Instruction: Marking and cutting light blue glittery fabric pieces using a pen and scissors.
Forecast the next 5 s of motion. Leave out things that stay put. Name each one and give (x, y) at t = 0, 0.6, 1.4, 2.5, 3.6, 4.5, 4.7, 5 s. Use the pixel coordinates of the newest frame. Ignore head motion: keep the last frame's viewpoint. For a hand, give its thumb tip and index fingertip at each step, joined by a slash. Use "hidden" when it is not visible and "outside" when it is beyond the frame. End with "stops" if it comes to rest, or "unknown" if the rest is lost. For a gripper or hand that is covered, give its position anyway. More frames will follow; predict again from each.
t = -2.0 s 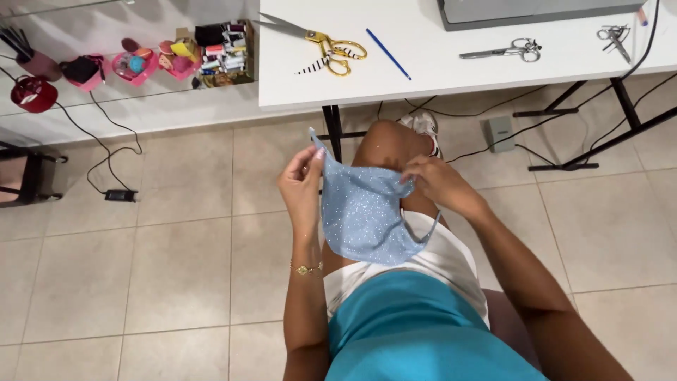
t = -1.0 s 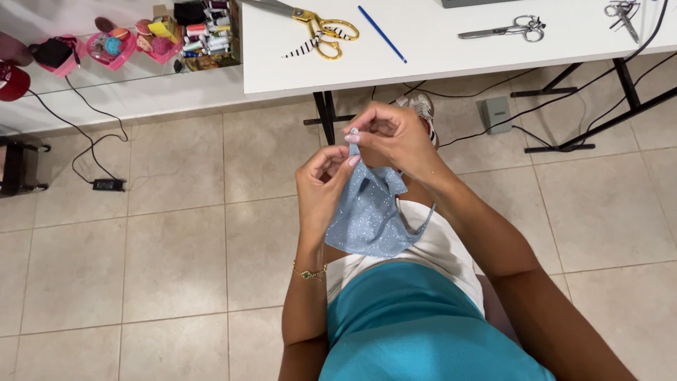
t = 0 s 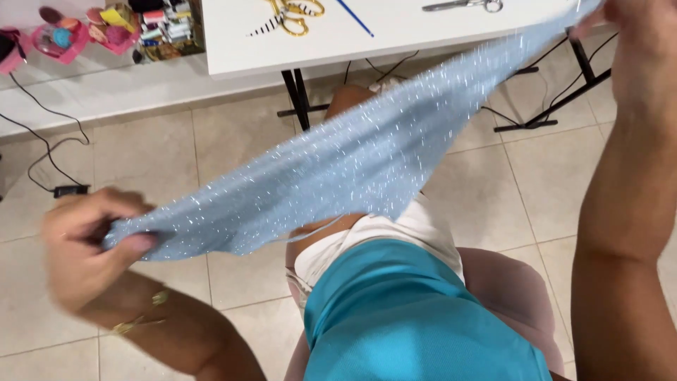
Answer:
light blue glittery fabric piece: (354, 161) (339, 181) (361, 178) (363, 174) (343, 152) (347, 147) (344, 151) (344, 156)
left hand: (161, 235)/(149, 227) (254, 142)/(255, 135) (428, 130)/(431, 124) (451, 126)/(453, 125) (414, 129)/(406, 129) (372, 177)/(368, 166) (375, 177)/(372, 166) (384, 188)/(384, 181)
right hand: (604, 2)/(599, 19) (460, 132)/(459, 132) (466, 123)/(463, 122) (464, 128)/(462, 129) (395, 186)/(394, 183) (391, 208)/(396, 205) (390, 199)/(391, 196) (396, 181)/(391, 179)

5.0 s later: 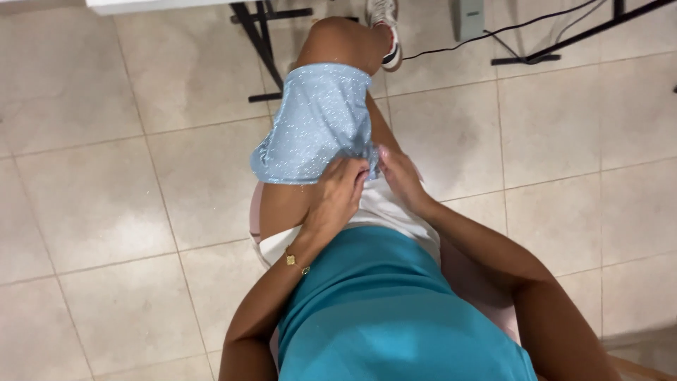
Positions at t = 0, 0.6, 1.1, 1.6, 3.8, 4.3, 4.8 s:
light blue glittery fabric piece: (317, 124) (330, 133) (310, 141) (336, 157) hidden hidden (633, 128)
left hand: (365, 175)/(366, 167) (257, 151)/(266, 156) (243, 179)/(247, 191) (251, 214)/(262, 216) unknown
right hand: (379, 155)/(373, 151) (415, 168)/(411, 155) (321, 87)/(333, 47) (396, 140)/(400, 137) unknown

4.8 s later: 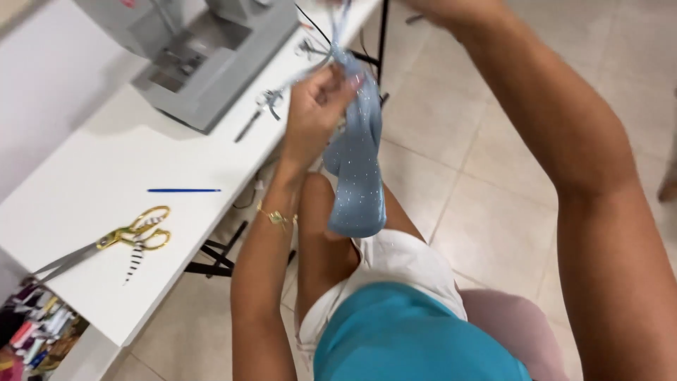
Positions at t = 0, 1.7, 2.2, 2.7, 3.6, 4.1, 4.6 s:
light blue glittery fabric piece: (357, 153) (448, 31) (449, 49) (460, 109) (387, 223) (417, 194) (464, 171)
left hand: (359, 85)/(361, 88) outside outside (382, 42)/(386, 37) (315, 223)/(310, 225) (422, 174)/(425, 167) (435, 170)/(431, 173)

